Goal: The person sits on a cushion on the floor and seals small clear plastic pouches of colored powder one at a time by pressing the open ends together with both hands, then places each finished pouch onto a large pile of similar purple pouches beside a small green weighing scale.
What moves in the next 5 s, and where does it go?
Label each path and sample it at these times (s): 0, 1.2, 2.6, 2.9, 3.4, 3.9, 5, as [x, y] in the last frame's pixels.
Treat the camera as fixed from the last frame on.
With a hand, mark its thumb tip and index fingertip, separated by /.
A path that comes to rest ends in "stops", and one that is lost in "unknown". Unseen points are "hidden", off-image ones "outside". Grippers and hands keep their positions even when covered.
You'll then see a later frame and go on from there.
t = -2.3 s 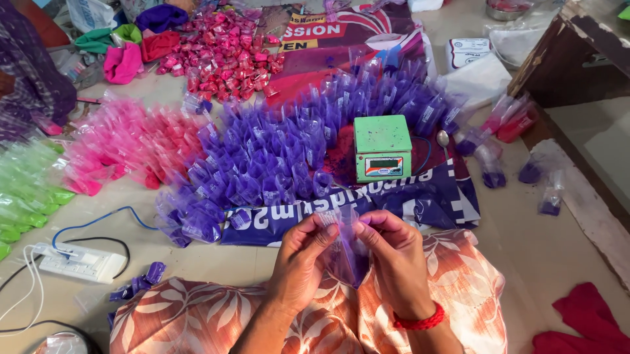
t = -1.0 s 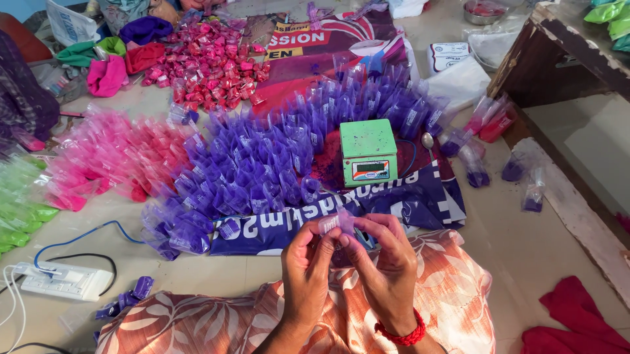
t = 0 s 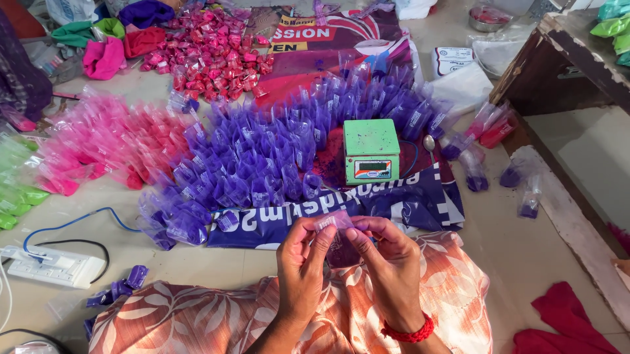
small clear pouch of purple powder: [340, 239] [331, 253] [324, 239] [324, 239] [324, 240] [317, 230] [318, 221]
left hand: [329, 228]/[333, 228] [332, 240]/[333, 234] [325, 215]/[329, 209] [325, 214]/[329, 208] [326, 214]/[331, 210] [317, 209]/[320, 207] [294, 208]/[298, 212]
right hand: [352, 235]/[349, 224] [346, 245]/[348, 233] [337, 246]/[335, 236] [338, 243]/[340, 230] [335, 251]/[334, 241] [335, 250]/[343, 239] [331, 232]/[331, 226]

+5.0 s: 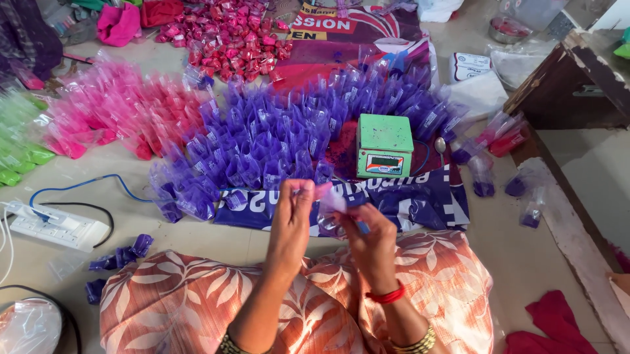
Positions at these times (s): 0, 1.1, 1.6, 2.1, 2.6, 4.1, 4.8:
small clear pouch of purple powder: [332, 204] [325, 226] [329, 239] [340, 252] [341, 235] [324, 216] [323, 216]
left hand: [310, 188]/[312, 193] [320, 216]/[318, 217] [320, 220]/[322, 223] [335, 232]/[334, 232] [338, 222]/[337, 222] [319, 221]/[318, 212] [316, 220]/[316, 212]
right hand: [342, 216]/[344, 210] [332, 228]/[328, 222] [340, 241]/[337, 230] [342, 270]/[338, 259] [339, 246]/[334, 235] [330, 219]/[326, 212] [325, 221]/[325, 208]

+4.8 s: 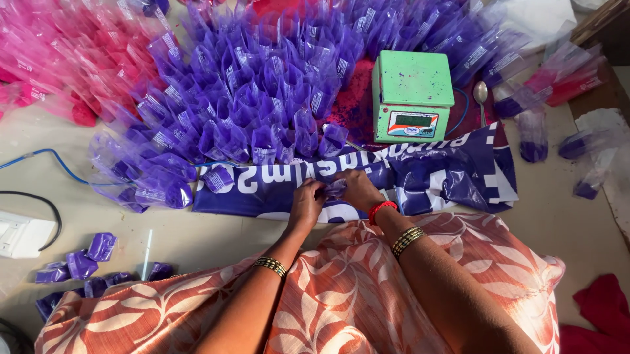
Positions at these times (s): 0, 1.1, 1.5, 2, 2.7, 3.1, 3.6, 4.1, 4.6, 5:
small clear pouch of purple powder: [334, 190] [332, 187] [333, 186] [334, 186] [333, 186] [334, 182] [341, 166] [350, 190] [358, 193] [361, 194]
left hand: [326, 195]/[326, 186] [326, 192]/[325, 184] [326, 190]/[327, 182] [328, 190]/[327, 183] [330, 192]/[327, 184] [329, 192]/[326, 183] [335, 171]/[334, 171] [342, 192]/[343, 193] [347, 192]/[348, 190] [350, 195]/[351, 188]
right hand: [336, 195]/[335, 179] [340, 189]/[336, 179] [337, 188]/[336, 181] [337, 188]/[336, 180] [336, 193]/[340, 181] [336, 194]/[340, 182] [343, 178]/[340, 170] [357, 188]/[360, 170] [369, 187]/[371, 161] [365, 198]/[366, 184]

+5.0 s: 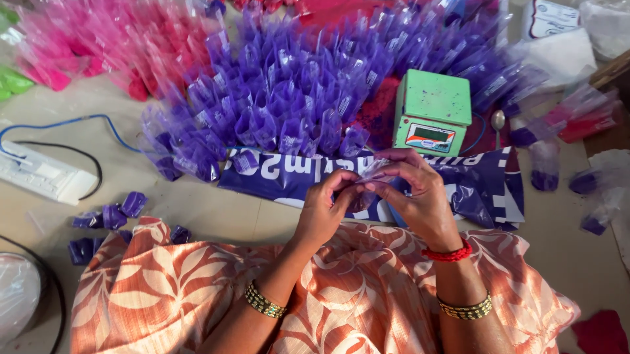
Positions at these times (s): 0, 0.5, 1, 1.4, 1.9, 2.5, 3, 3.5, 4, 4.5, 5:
small clear pouch of purple powder: [366, 187] [360, 194] [364, 196] [364, 192] [364, 194] [364, 202] [364, 205] [364, 200] [363, 194] [362, 196] [367, 196]
left hand: [356, 188]/[358, 181] [356, 192]/[358, 182] [358, 191]/[360, 185] [353, 190]/[355, 185] [352, 194]/[359, 186] [357, 196]/[363, 187] [364, 193]/[365, 193] [362, 190]/[364, 189] [359, 188]/[361, 186] [361, 191]/[362, 187] [363, 198]/[365, 191]

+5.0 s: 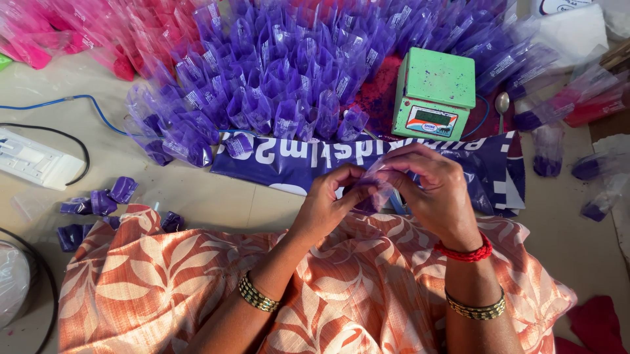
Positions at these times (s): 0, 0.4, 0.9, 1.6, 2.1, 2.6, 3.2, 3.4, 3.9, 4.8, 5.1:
right hand: [382, 177]/[380, 167] [386, 174]/[385, 165] [378, 190]/[375, 175] [383, 179]/[381, 167] [385, 179]/[383, 171] [384, 179]/[390, 161] [373, 189]/[376, 172] [374, 184]/[373, 172] [377, 191]/[378, 171] [386, 203]/[383, 182] [388, 201]/[391, 187]

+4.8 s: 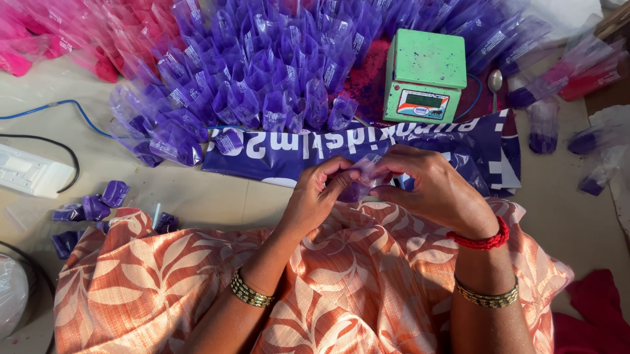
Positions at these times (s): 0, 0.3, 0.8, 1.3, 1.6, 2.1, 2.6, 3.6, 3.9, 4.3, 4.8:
right hand: [376, 193]/[371, 172] [378, 191]/[380, 176] [377, 195]/[374, 167] [382, 194]/[375, 174] [384, 187]/[381, 158] [386, 188]/[381, 159] [388, 188]/[383, 159] [379, 202]/[375, 179] [371, 197]/[371, 171] [373, 201]/[364, 181] [376, 202]/[362, 185]

